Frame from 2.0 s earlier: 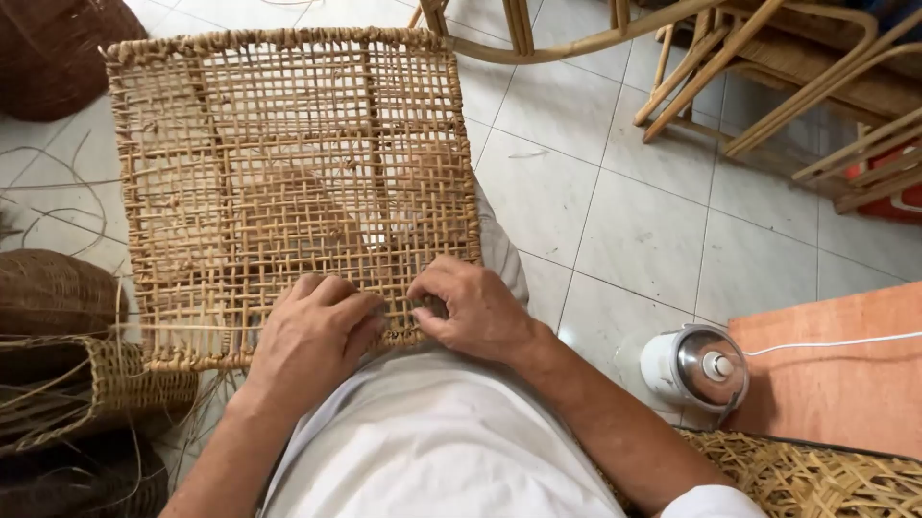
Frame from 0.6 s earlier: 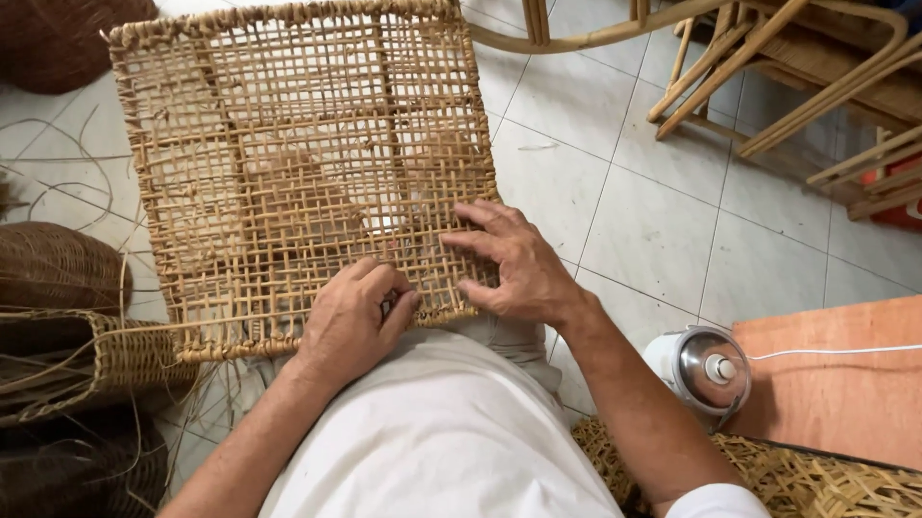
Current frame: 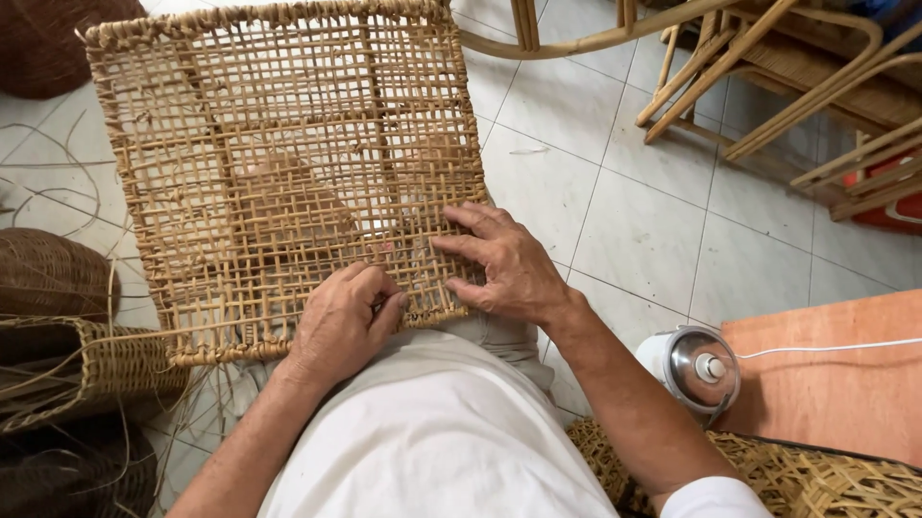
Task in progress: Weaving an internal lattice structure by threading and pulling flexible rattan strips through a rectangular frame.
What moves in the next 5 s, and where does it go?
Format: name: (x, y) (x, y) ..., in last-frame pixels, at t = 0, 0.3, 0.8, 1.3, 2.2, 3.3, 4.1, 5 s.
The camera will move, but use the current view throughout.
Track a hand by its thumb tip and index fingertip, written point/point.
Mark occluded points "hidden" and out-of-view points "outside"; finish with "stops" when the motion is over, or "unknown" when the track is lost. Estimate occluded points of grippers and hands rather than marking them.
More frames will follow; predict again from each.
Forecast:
long flexible rattan strip: (209, 327) (207, 329) (206, 329) (185, 328) (79, 276) (142, 235) (544, 269) (590, 299)
left hand: (402, 300)/(390, 299) (404, 302)/(391, 303) (403, 303)/(390, 303) (379, 304)/(369, 300) (345, 305)/(338, 277) (343, 193)/(318, 231) (286, 249)/(288, 248) (394, 300)/(406, 288)
right hand: (452, 287)/(433, 243) (435, 287)/(432, 241) (433, 284)/(437, 244) (469, 254)/(441, 242) (366, 351)/(313, 271) (462, 376)/(452, 352) (557, 274)/(518, 259) (442, 286)/(427, 284)

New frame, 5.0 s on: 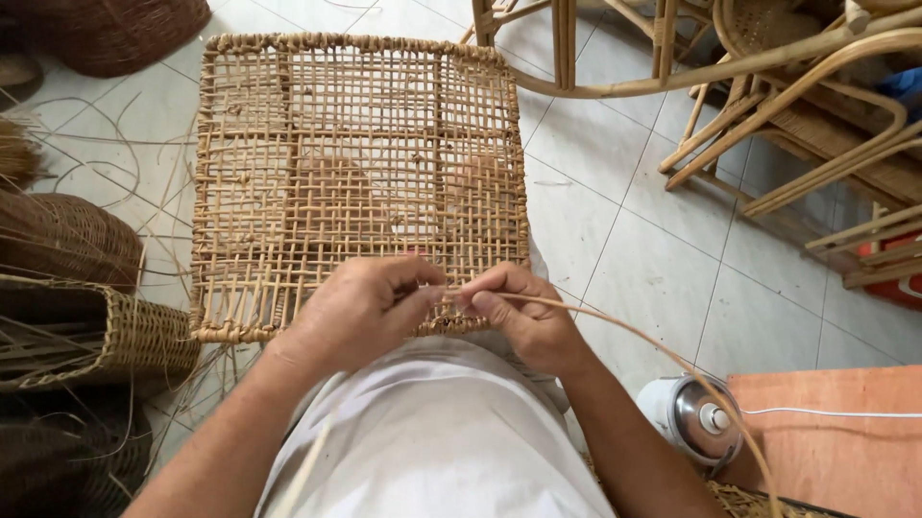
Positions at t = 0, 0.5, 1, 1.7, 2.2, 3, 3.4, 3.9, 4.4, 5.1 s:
rectangular woven rattan lattice frame: (360, 187) (360, 187) (355, 176) (361, 178) (362, 175) (362, 177) (367, 177) (364, 180) (369, 179) (377, 177)
long flexible rattan strip: (619, 324) (626, 269) (666, 222) (419, 157) (278, 271) (336, 188) (370, 133) (495, 220) stops
left hand: (431, 303)/(442, 293) (416, 296)/(435, 284) (427, 312)/(444, 300) (421, 319)/(424, 313) (420, 322)/(419, 315) (419, 318)/(417, 318) (430, 318)/(427, 305) (425, 322)/(427, 297) (428, 309)/(429, 273) (449, 306)/(435, 228)
right hand: (477, 295)/(462, 292) (495, 289)/(478, 277) (562, 243)/(546, 239) (479, 276)/(470, 277) (435, 272)/(447, 286) (453, 261)/(454, 274) (465, 270)/(458, 281) (468, 266)/(460, 279) (465, 268)/(456, 277) (470, 259)/(458, 272)

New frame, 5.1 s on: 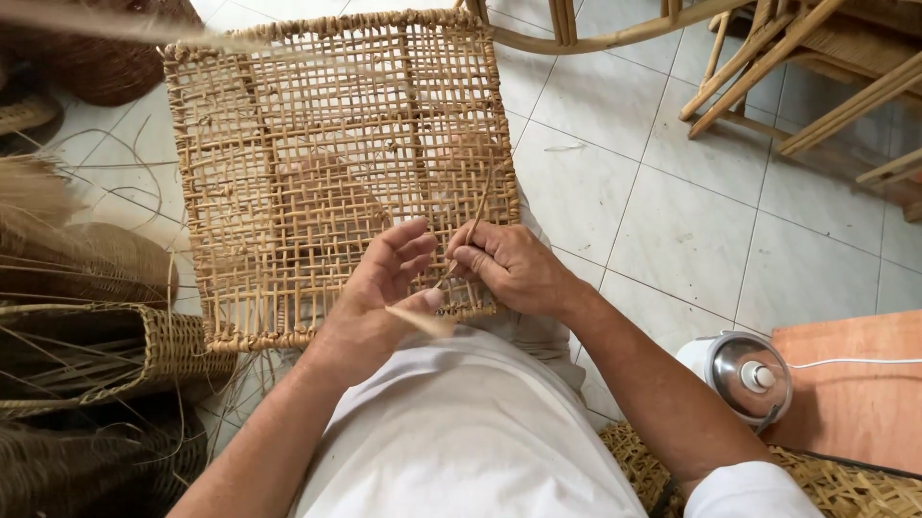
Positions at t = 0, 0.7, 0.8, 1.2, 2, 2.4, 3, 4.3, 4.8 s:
long flexible rattan strip: (483, 199) (434, 110) (433, 113) (495, 181) (476, 90) (470, 98) (452, 106) (363, 195) (619, 295)
left hand: (439, 298)/(421, 220) (450, 314)/(423, 228) (451, 311)/(421, 228) (442, 306)/(412, 223) (437, 300)/(416, 226) (435, 296)/(414, 226) (414, 295)/(402, 236) (371, 302)/(360, 301) (26, 316)/(36, 332)
right hand: (459, 247)/(449, 262) (459, 248)/(451, 263) (457, 250)/(449, 265) (462, 246)/(456, 268) (466, 243)/(459, 264) (465, 247)/(458, 265) (466, 262)/(460, 271) (452, 296)/(447, 293) (453, 296)/(459, 293)

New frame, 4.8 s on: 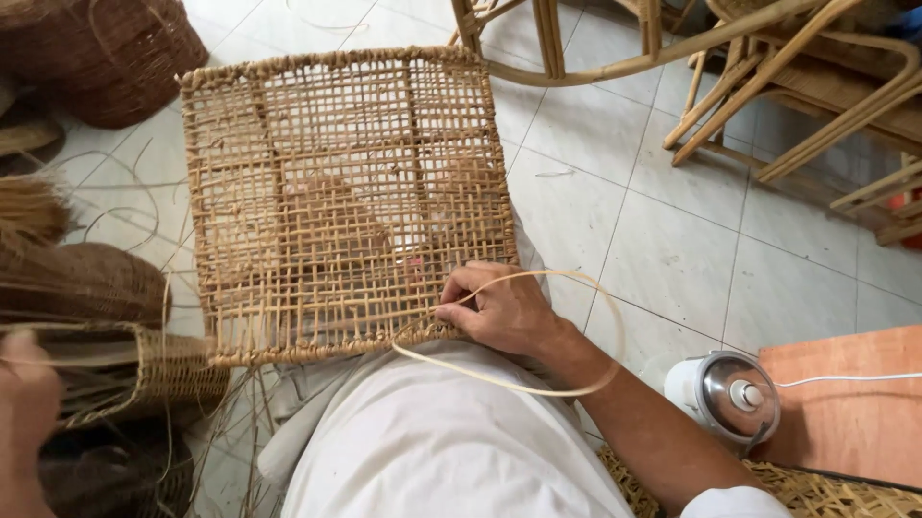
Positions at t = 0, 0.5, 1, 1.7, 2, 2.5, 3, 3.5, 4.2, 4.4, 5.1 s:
rectangular woven rattan lattice frame: (350, 201) (344, 206) (341, 210) (341, 209) (346, 208) (331, 212) (339, 207) stops
long flexible rattan strip: (605, 309) (547, 342) (427, 311) (377, 305) (249, 335) (246, 339) (249, 346) (242, 351) (398, 325) (399, 324) (236, 359)
left hand: (22, 335)/(30, 352) (398, 337)/(406, 316) (415, 338)/(412, 323) (316, 341)/(334, 309) (60, 362)/(60, 343) (189, 397)/(171, 374) (396, 349)/(388, 324) (386, 332)/(370, 331) (377, 332)/(360, 337) (376, 333)/(358, 335) (362, 336)/(355, 335)
right hand: (444, 312)/(451, 309) (432, 322)/(455, 315) (429, 323)/(432, 300) (437, 304)/(437, 281) (437, 308)/(438, 287) (426, 311)/(424, 305) (428, 313)/(432, 305) stops

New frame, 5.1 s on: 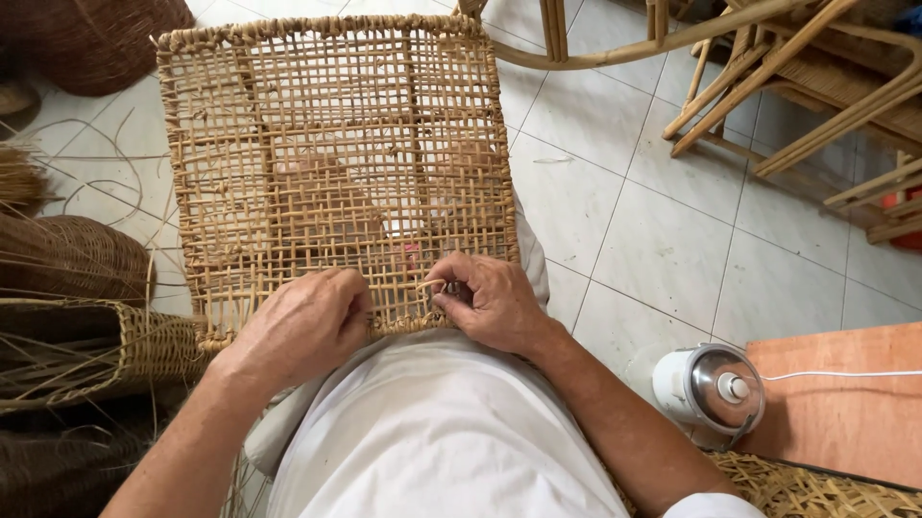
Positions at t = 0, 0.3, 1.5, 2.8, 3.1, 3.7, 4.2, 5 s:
long flexible rattan strip: (230, 335) (226, 329) (239, 312) (219, 319) (223, 318) (255, 313) stops
left hand: (361, 317)/(353, 315) (371, 316)/(358, 306) (407, 285)/(398, 286) (361, 338)/(352, 295) (387, 311)/(379, 292) (415, 306)/(412, 301) (411, 299)/(406, 296) (406, 300)/(398, 300)
right hand: (435, 299)/(434, 289) (436, 298)/(434, 289) (444, 278)/(439, 270) (507, 254)/(523, 212) (466, 287)/(460, 253) (465, 295)/(463, 269) (503, 249)/(487, 242) (500, 291)/(489, 277)

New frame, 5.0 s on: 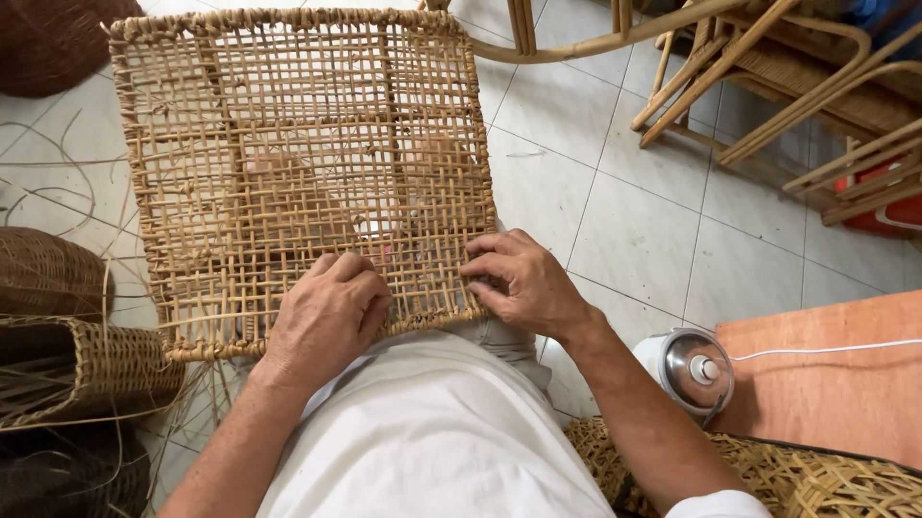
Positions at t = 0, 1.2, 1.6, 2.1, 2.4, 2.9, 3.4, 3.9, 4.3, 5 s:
long flexible rattan strip: (216, 318) (139, 296) (388, 268) (351, 219) (423, 233) (529, 242) (566, 242) (583, 210) (579, 203) (344, 289)
left hand: (378, 300)/(370, 301) (14, 313)/(25, 303) (301, 247)/(291, 259) (115, 258)/(122, 239) (16, 247)/(32, 245) (384, 227)/(384, 233) (363, 275)/(358, 293) (362, 278)/(382, 261) (385, 300)/(395, 283) (377, 319)/(374, 306)
right hand: (473, 287)/(461, 274) (451, 266)/(429, 256) (472, 328)/(490, 235) (585, 218)/(564, 231) (610, 184)/(558, 158) (416, 210)/(384, 203) (419, 255)/(404, 249) (433, 243)/(415, 243) (436, 255)/(418, 255) (411, 265)/(415, 280)

